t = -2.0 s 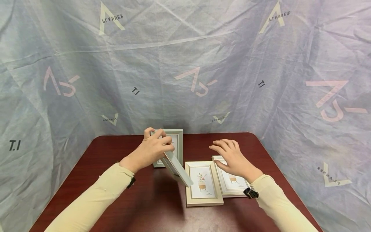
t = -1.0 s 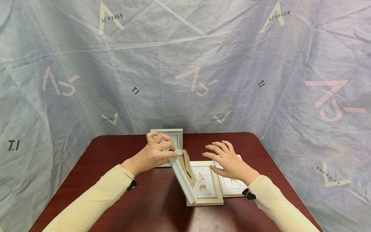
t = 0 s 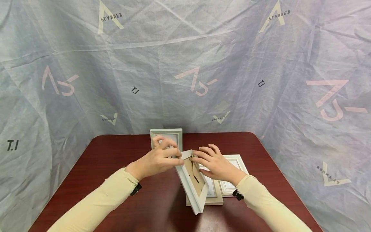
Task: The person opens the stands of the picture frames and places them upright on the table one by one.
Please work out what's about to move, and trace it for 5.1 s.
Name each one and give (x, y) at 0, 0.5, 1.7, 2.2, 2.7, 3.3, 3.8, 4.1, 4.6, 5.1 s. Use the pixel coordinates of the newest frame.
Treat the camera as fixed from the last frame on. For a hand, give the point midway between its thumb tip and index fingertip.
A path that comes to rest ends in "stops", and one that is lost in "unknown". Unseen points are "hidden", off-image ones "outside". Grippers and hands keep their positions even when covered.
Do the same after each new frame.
silver-gray picture frame: (192, 180) (193, 180) (190, 182) (190, 183) (191, 185) (189, 176) (186, 172) (185, 172) (183, 172) (181, 170)
left hand: (181, 162) (182, 163) (178, 162) (180, 164) (179, 164) (176, 160) (175, 158) (175, 156) (172, 154) (171, 152)
right hand: (197, 165) (196, 165) (200, 164) (200, 165) (205, 162) (209, 158) (214, 154) (215, 154) (215, 155) (210, 158)

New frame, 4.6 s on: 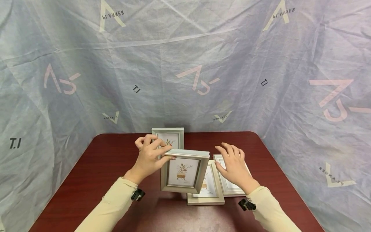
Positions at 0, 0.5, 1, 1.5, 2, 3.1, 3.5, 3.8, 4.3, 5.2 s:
silver-gray picture frame: (184, 171) (182, 170) (183, 168) (183, 168) (183, 172) (178, 169) (173, 168) (168, 167) (158, 168) (147, 170)
left hand: (173, 154) (172, 151) (172, 149) (171, 149) (172, 152) (167, 149) (162, 146) (157, 146) (147, 147) (135, 149)
right hand: (217, 155) (212, 158) (205, 165) (203, 170) (204, 174) (197, 171) (191, 169) (186, 168) (176, 169) (164, 172)

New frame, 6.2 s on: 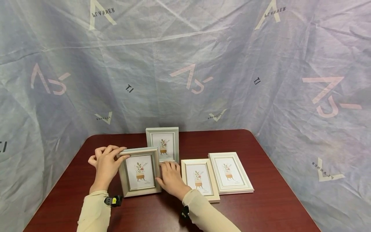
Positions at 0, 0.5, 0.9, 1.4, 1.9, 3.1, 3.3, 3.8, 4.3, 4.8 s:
left hand: (127, 153) (129, 152) (142, 147) (158, 148) (174, 151) (188, 161) (188, 164) (184, 169) (181, 173) (180, 177)
right hand: (158, 172) (159, 171) (169, 169) (188, 164) (200, 161) (204, 161) (202, 161) (199, 163) stops

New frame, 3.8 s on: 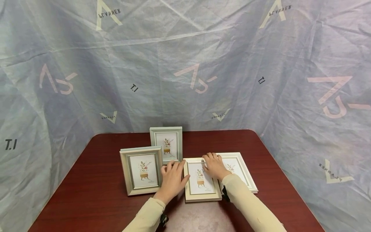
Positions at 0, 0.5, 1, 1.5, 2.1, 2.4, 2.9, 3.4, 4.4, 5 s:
cream wooden picture frame: (201, 179) (201, 178) (201, 178) (202, 179) (201, 177) (201, 176) (201, 176) (201, 177) (204, 171) (206, 170)
left hand: (188, 168) (184, 172) (183, 176) (184, 176) (182, 175) (183, 176) (183, 176) (181, 176) (177, 166) (177, 166)
right hand: (203, 162) (202, 164) (201, 162) (202, 162) (203, 159) (203, 156) (204, 153) (204, 157) (205, 152) (206, 154)

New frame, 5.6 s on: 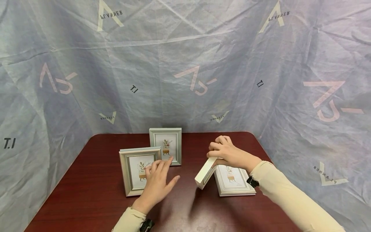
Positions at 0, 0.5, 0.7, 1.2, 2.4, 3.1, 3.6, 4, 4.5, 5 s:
cream wooden picture frame: (208, 171) (207, 171) (207, 171) (201, 172) (199, 175) stops
left hand: (176, 168) (179, 170) (180, 171) (184, 173) (189, 177) (188, 180) (187, 180) (184, 178) (182, 178) (182, 177)
right hand: (210, 164) (219, 161) (220, 161) (217, 159) (215, 165) stops

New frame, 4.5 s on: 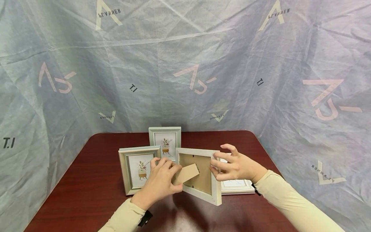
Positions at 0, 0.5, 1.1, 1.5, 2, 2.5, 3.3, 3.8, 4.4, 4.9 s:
left hand: (182, 177) (181, 176) (180, 169) (178, 169) (182, 172) (185, 173) (186, 170) (184, 169) (181, 165) (179, 165)
right hand: (215, 166) (215, 165) (216, 161) (217, 156) (214, 157) (211, 156) (211, 149) (207, 154) stops

